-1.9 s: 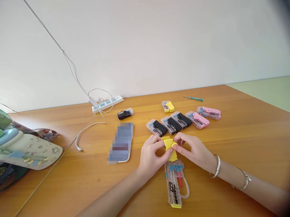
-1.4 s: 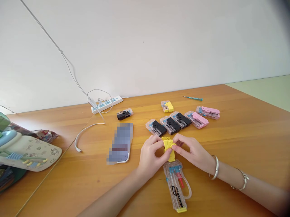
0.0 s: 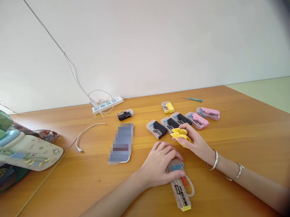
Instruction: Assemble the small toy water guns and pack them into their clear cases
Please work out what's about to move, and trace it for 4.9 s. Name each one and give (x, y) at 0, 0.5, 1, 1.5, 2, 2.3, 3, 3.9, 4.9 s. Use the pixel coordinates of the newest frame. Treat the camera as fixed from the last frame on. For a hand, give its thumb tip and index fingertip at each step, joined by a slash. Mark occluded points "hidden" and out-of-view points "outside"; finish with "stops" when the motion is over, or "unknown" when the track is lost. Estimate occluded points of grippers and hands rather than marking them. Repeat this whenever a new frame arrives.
yellow water gun handle: (181, 135) (182, 137) (180, 134) (180, 144) (179, 152) (178, 156) (178, 161) (178, 162) (181, 154)
clear water gun body: (180, 185) (184, 183) (171, 158) (165, 153) (167, 157) (167, 160) (167, 167) (169, 170) (173, 156)
left hand: (187, 177)/(184, 163) (188, 176)/(184, 163) (173, 147)/(170, 141) (169, 143)/(167, 138) (169, 147)/(167, 141) (168, 148)/(169, 143) (170, 151)/(172, 150) (171, 151)/(172, 150) (170, 148)/(171, 138)
right hand: (177, 136)/(178, 132) (176, 141)/(182, 134) (176, 138)/(172, 131) (172, 155)/(174, 144) (168, 162)/(171, 149) (168, 169)/(168, 153) (169, 177)/(161, 154) (170, 180)/(162, 159) (171, 144)/(163, 142)

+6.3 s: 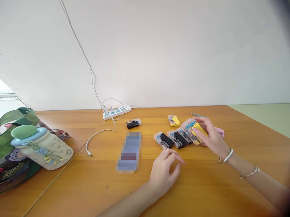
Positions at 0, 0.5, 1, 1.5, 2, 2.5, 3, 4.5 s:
yellow water gun handle: (199, 131) (194, 126) (191, 124) (189, 121) stops
clear water gun body: (192, 132) (187, 126) (184, 122) stops
yellow water gun handle: (176, 121) (176, 121) (176, 121) (181, 134) (188, 152) (182, 157) (180, 158) (184, 159)
clear water gun body: (172, 121) (172, 121) (172, 121) (169, 119) (182, 151) (176, 159) (176, 160) (179, 172)
left hand: (176, 164)/(183, 163) (183, 177)/(188, 179) (183, 178)/(188, 181) (182, 177)/(186, 180) (178, 162)/(181, 159) (172, 151)/(171, 146) (171, 148)/(169, 145) (177, 156)/(177, 152)

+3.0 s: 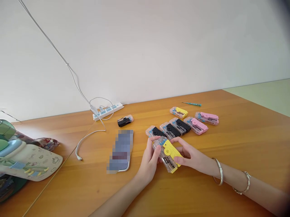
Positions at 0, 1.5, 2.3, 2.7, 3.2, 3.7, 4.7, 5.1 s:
yellow water gun handle: (172, 152) (177, 153) (178, 145) (181, 139) (179, 146) (177, 155) (168, 148) (165, 148)
clear water gun body: (166, 156) (169, 168) (178, 162) (187, 185) (179, 188) stops
left hand: (160, 143)/(160, 140) (167, 151)/(169, 147) (172, 153)/(170, 144) (179, 168)/(183, 163) (166, 156)/(173, 160) (173, 159)/(169, 162) (170, 154)/(167, 164) (165, 151)/(161, 161)
right hand: (173, 159)/(170, 146) (180, 155)/(170, 147) (179, 145)/(178, 144) (183, 138)/(181, 139) (183, 146)/(177, 143) (180, 154)/(182, 155) (174, 153)/(173, 152) (172, 154)/(171, 156)

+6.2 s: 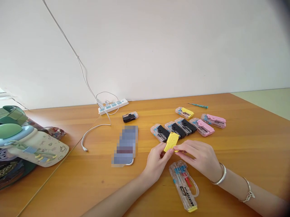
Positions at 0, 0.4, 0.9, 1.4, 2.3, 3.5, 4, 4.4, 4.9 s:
yellow water gun handle: (172, 142) (170, 142) (172, 144) (171, 142) (171, 149) (172, 153) stops
right hand: (178, 150)/(176, 150) (179, 149)/(174, 148) (177, 148)/(178, 152) (177, 147)/(176, 148) (180, 149)/(177, 147) (182, 146)/(179, 149) (181, 144)/(179, 146) (179, 148)/(176, 147) (176, 152)/(175, 151)

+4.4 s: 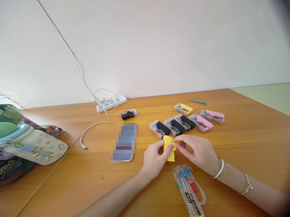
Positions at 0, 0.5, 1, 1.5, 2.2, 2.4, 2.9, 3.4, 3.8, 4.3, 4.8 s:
yellow water gun handle: (169, 148) (170, 148) (170, 149) (171, 149) (174, 150) (184, 136) (187, 133) (185, 134) (186, 134) (186, 136) (181, 139)
clear water gun body: (189, 190) (189, 190) (189, 190) (189, 190) (189, 190) (189, 190) (189, 190) (186, 177) (178, 164) (176, 157) (169, 153)
left hand: (171, 144)/(170, 153) (172, 144)/(170, 154) (173, 145)/(169, 156) (172, 146)/(170, 156) (173, 150)/(172, 150) (182, 160)/(182, 149) (197, 194)/(193, 165) (188, 172)/(188, 154) (181, 159)/(178, 142) (179, 151)/(174, 141) (174, 144)/(167, 137)
right hand: (177, 144)/(175, 143) (175, 148)/(173, 146) (174, 145)/(175, 145) (174, 145)/(178, 151) (175, 143)/(172, 142) (185, 127)/(180, 131) (183, 128)/(179, 128) (181, 133)/(179, 132) (179, 135)/(181, 134) (178, 137)/(178, 130) (181, 132)/(173, 130)

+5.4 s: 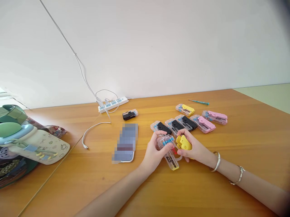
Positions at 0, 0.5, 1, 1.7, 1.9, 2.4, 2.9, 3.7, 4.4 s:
yellow water gun handle: (184, 143) (182, 153) (181, 153) (181, 156) (182, 157) (182, 158) (183, 158) (183, 158) (184, 153)
clear water gun body: (169, 153) (166, 153) (168, 157) (168, 163) (168, 164) (169, 165) (169, 166) (170, 168) (172, 156)
left hand: (173, 144)/(167, 135) (169, 140)/(167, 138) (169, 145)/(169, 142) (170, 148)/(171, 147) (171, 148)/(171, 149) (172, 148)/(173, 150) (172, 150)/(174, 152) (173, 148)/(174, 151) (169, 143)/(171, 140)
right hand: (175, 151)/(178, 139) (173, 152)/(172, 144) (172, 155)/(169, 142) (172, 160)/(165, 145) (173, 161)/(166, 146) (173, 164)/(168, 151) (175, 166)/(169, 153) (175, 165)/(170, 154) (173, 148)/(172, 140)

